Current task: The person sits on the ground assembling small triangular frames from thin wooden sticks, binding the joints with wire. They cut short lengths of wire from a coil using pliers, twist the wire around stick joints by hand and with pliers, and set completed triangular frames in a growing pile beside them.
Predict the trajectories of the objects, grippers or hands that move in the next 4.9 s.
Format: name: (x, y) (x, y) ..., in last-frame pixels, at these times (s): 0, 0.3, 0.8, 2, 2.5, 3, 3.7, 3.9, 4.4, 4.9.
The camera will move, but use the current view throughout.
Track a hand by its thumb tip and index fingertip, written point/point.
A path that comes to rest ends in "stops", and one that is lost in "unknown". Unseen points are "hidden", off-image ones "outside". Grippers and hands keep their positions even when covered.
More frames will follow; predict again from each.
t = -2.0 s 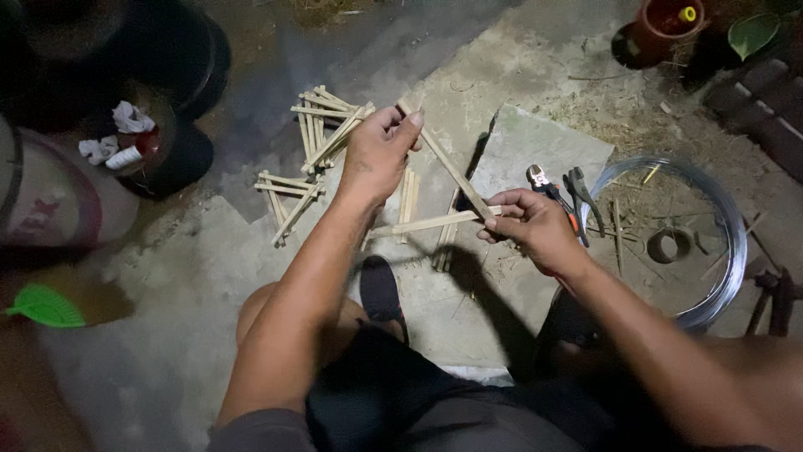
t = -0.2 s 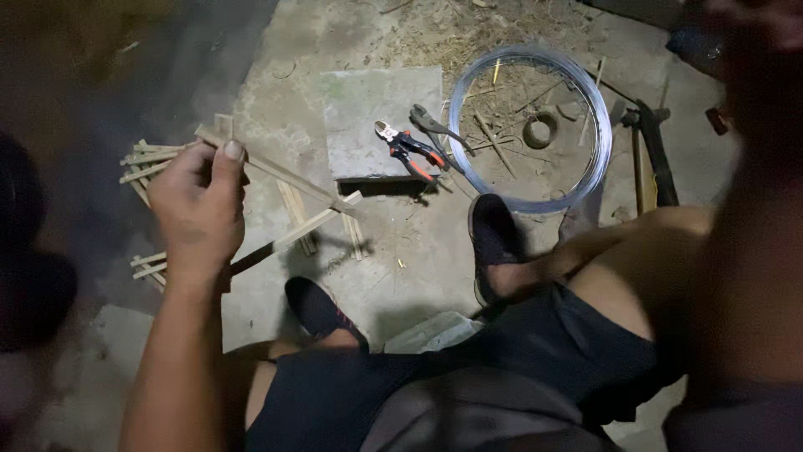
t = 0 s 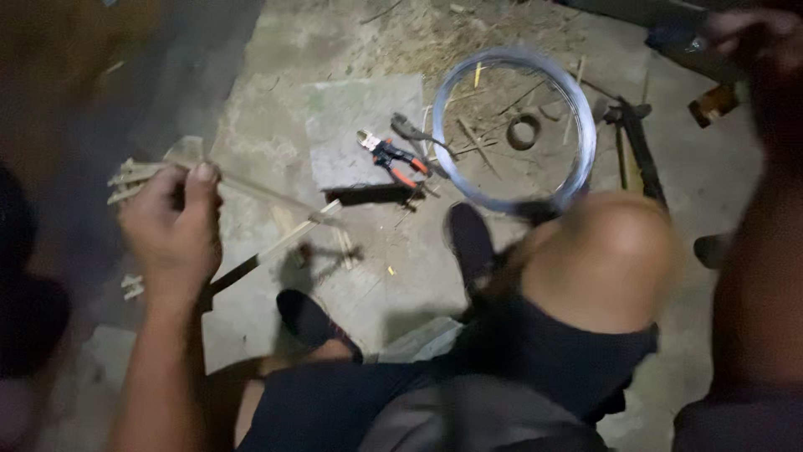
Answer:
triangular wooden stick frame: (248, 226) (257, 210) (275, 220) (259, 229) (268, 224) (267, 220) (273, 230) (288, 257) (300, 291) (292, 297)
thin strand of wire: hidden hidden hidden hidden hidden hidden outside (362, 86) (324, 188) (293, 212)
left hand: (205, 166)/(213, 189) (210, 156)/(216, 176) (236, 170)/(238, 179) (233, 188)/(235, 200) (246, 178)/(246, 192) (250, 187)/(246, 206) (253, 172)/(253, 199) (261, 188)/(268, 204) (286, 218)/(282, 219) (280, 222)/(281, 230)

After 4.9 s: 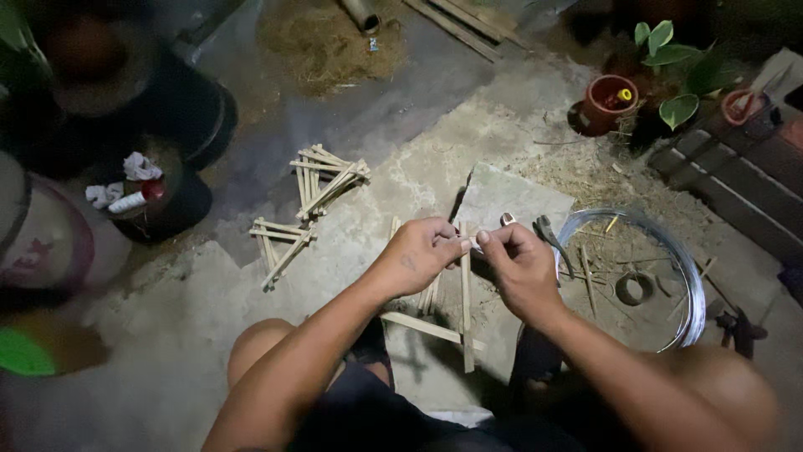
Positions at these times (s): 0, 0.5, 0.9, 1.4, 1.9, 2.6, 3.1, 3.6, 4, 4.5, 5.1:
triangular wooden stick frame: (437, 301) (433, 303) (434, 302) (434, 305) (436, 302) (432, 329) (415, 295) (420, 315) (427, 316) (424, 340) (421, 303)
thin strand of wire: (474, 244) (470, 246) (469, 249) (469, 253) (470, 249) (478, 280) (464, 258) (474, 269) (476, 274) (473, 283) (460, 255)
left hand: (467, 245)/(455, 250) (462, 248)/(451, 255) (466, 250)/(454, 258) (466, 252)/(455, 263) (465, 248)/(456, 257) (478, 294)/(469, 291) (462, 271)/(461, 263) (465, 269)/(460, 271) (464, 269)/(461, 274) (471, 298)/(464, 301) (457, 261)/(450, 258)
right hand: (483, 239)/(485, 250) (475, 246)/(482, 260) (477, 251)/(484, 261) (475, 255)/(484, 267) (482, 253)/(484, 265) (474, 266)/(483, 271) (472, 262)/(481, 264) (486, 279)/(484, 279) (491, 284)/(488, 286) (471, 272)/(470, 276) (469, 259)/(466, 259)

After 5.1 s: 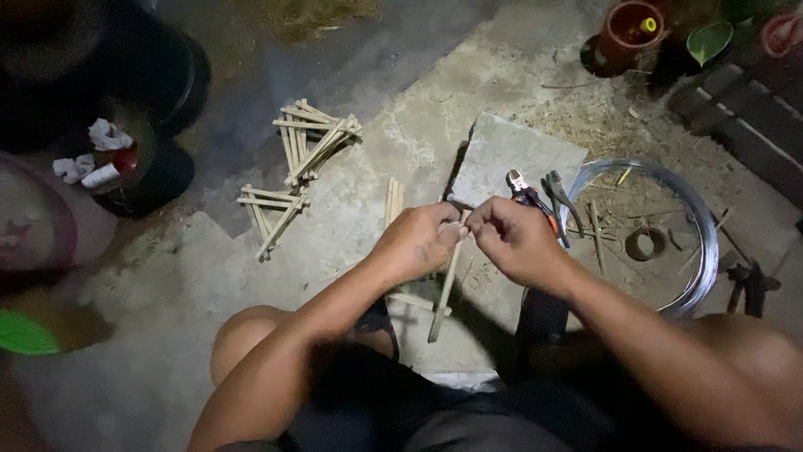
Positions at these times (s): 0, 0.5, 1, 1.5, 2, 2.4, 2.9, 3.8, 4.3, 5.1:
triangular wooden stick frame: (424, 279) (437, 289) (436, 280) (438, 274) (444, 259) (420, 242) (425, 239) (410, 237) (380, 232) (397, 240)
orange and black wire cutters: (527, 196) (527, 196) (527, 196) (527, 196) (527, 196) (527, 196) (527, 196) (527, 196) (528, 197) (468, 220)
thin strand of wire: (465, 225) (466, 222) (464, 223) (463, 212) (463, 209) (474, 198) (480, 203) (471, 200) (442, 190) (436, 185)
left hand: (463, 232)/(454, 228) (457, 224)/(457, 238) (457, 220)/(455, 235) (443, 210)/(456, 216) (457, 221)/(456, 207) (466, 208)/(466, 192) (468, 211)/(471, 191) (464, 208)/(465, 189) (435, 196)/(433, 189) (432, 193)/(430, 183)
right hand: (476, 229)/(473, 228) (472, 243)/(475, 236) (465, 247)/(475, 238) (460, 219)/(479, 229) (467, 220)/(479, 219) (483, 197)/(483, 207) (488, 202)/(492, 213) (479, 201)/(472, 210) (514, 218)/(538, 192) (471, 248)/(475, 201)

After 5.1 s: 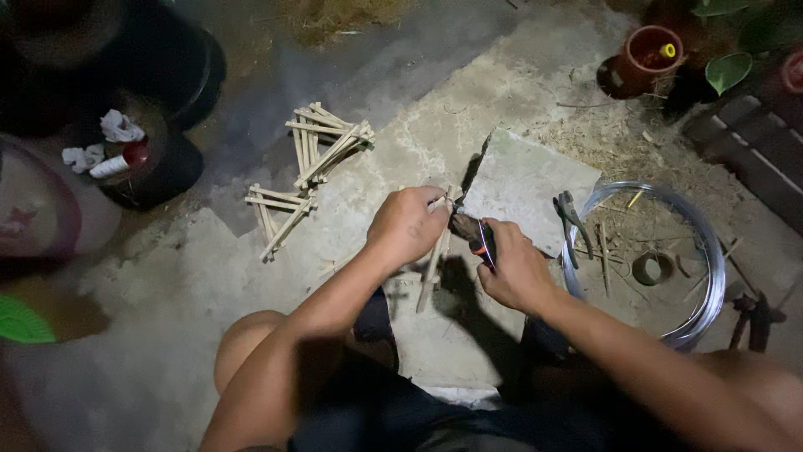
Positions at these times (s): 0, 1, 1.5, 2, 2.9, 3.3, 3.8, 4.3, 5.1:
triangular wooden stick frame: (409, 254) (420, 257) (420, 262) (421, 266) (421, 265) (390, 242) (308, 200) (374, 223) (378, 223)
orange and black wire cutters: (482, 239) (486, 229) (482, 230) (481, 234) (482, 236) (481, 225) (532, 215) (540, 215) (540, 215)
grey metal pliers: (570, 216) (570, 216) (570, 216) (570, 216) (570, 216) (570, 216) (570, 216) (572, 212) (603, 180)
thin strand of wire: (452, 201) (458, 201) (459, 202) (456, 202) (457, 202) hidden hidden hidden (439, 167)
left hand: (448, 209)/(446, 199) (454, 209)/(450, 197) (453, 210)/(450, 197) (450, 211)/(452, 203) (453, 211)/(450, 203) (433, 205)/(433, 197) (358, 145)/(352, 142) (393, 172)/(388, 161) (431, 185)/(430, 160)
right hand: (482, 265)/(489, 218) (485, 251)/(494, 206) (482, 256)/(487, 226) (479, 264)/(477, 246) (480, 264)/(477, 249) (484, 252)/(488, 227) (528, 216)/(541, 194) (546, 219)/(568, 210) (735, 116)/(796, 69)

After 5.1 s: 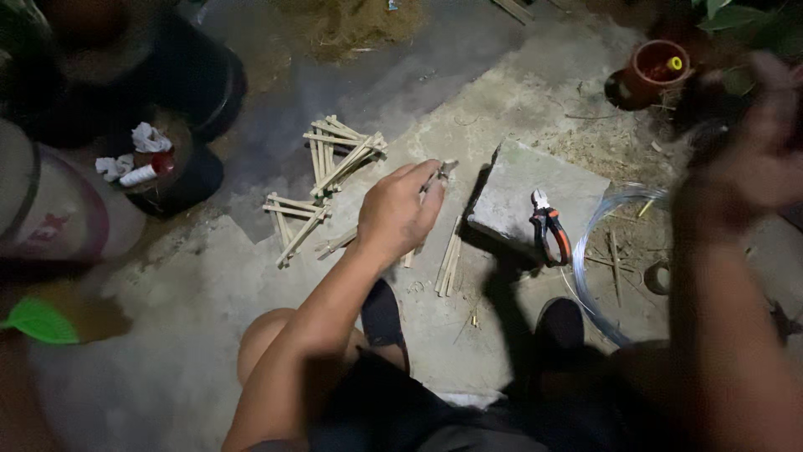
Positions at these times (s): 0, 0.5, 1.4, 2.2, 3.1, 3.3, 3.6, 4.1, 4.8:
triangular wooden stick frame: (389, 223) (413, 243) (414, 242) (411, 238) (410, 241) (411, 244) (412, 247) (413, 241) (423, 254)
grey metal pliers: (607, 185) (636, 152) (497, 228) (495, 231) (498, 256) (498, 233) (497, 232) (493, 240) (499, 230)
thin strand of wire: (447, 171) (455, 181) (470, 199) (467, 201) (465, 198) (468, 203) stops
left hand: (440, 187)/(439, 165) (438, 194)/(436, 184) (464, 210)/(461, 197) (461, 209)/(459, 195) (458, 210)/(457, 199) (462, 211)/(457, 204) (459, 215)/(454, 208) stops
right hand: (732, 119)/(789, 74) (636, 167)/(651, 107) (503, 259)/(504, 208) (506, 255)/(512, 246) (496, 276)/(488, 255) (511, 269)/(519, 211) (514, 265)/(518, 205) (491, 260)/(494, 257) (518, 261)/(520, 206)

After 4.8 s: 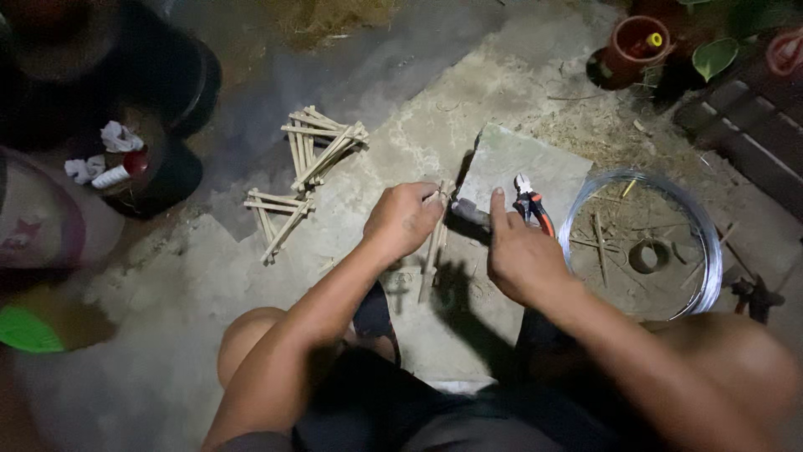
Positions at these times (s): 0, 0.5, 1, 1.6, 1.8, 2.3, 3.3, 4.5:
triangular wooden stick frame: (406, 246) (396, 243) stops
right hand: (502, 249)/(503, 193) (499, 238)/(494, 188) (470, 249)/(473, 253) (503, 247)/(502, 193) (497, 237)/(491, 190) (490, 242)/(486, 216) (498, 237)/(493, 190) (483, 251)/(481, 236)

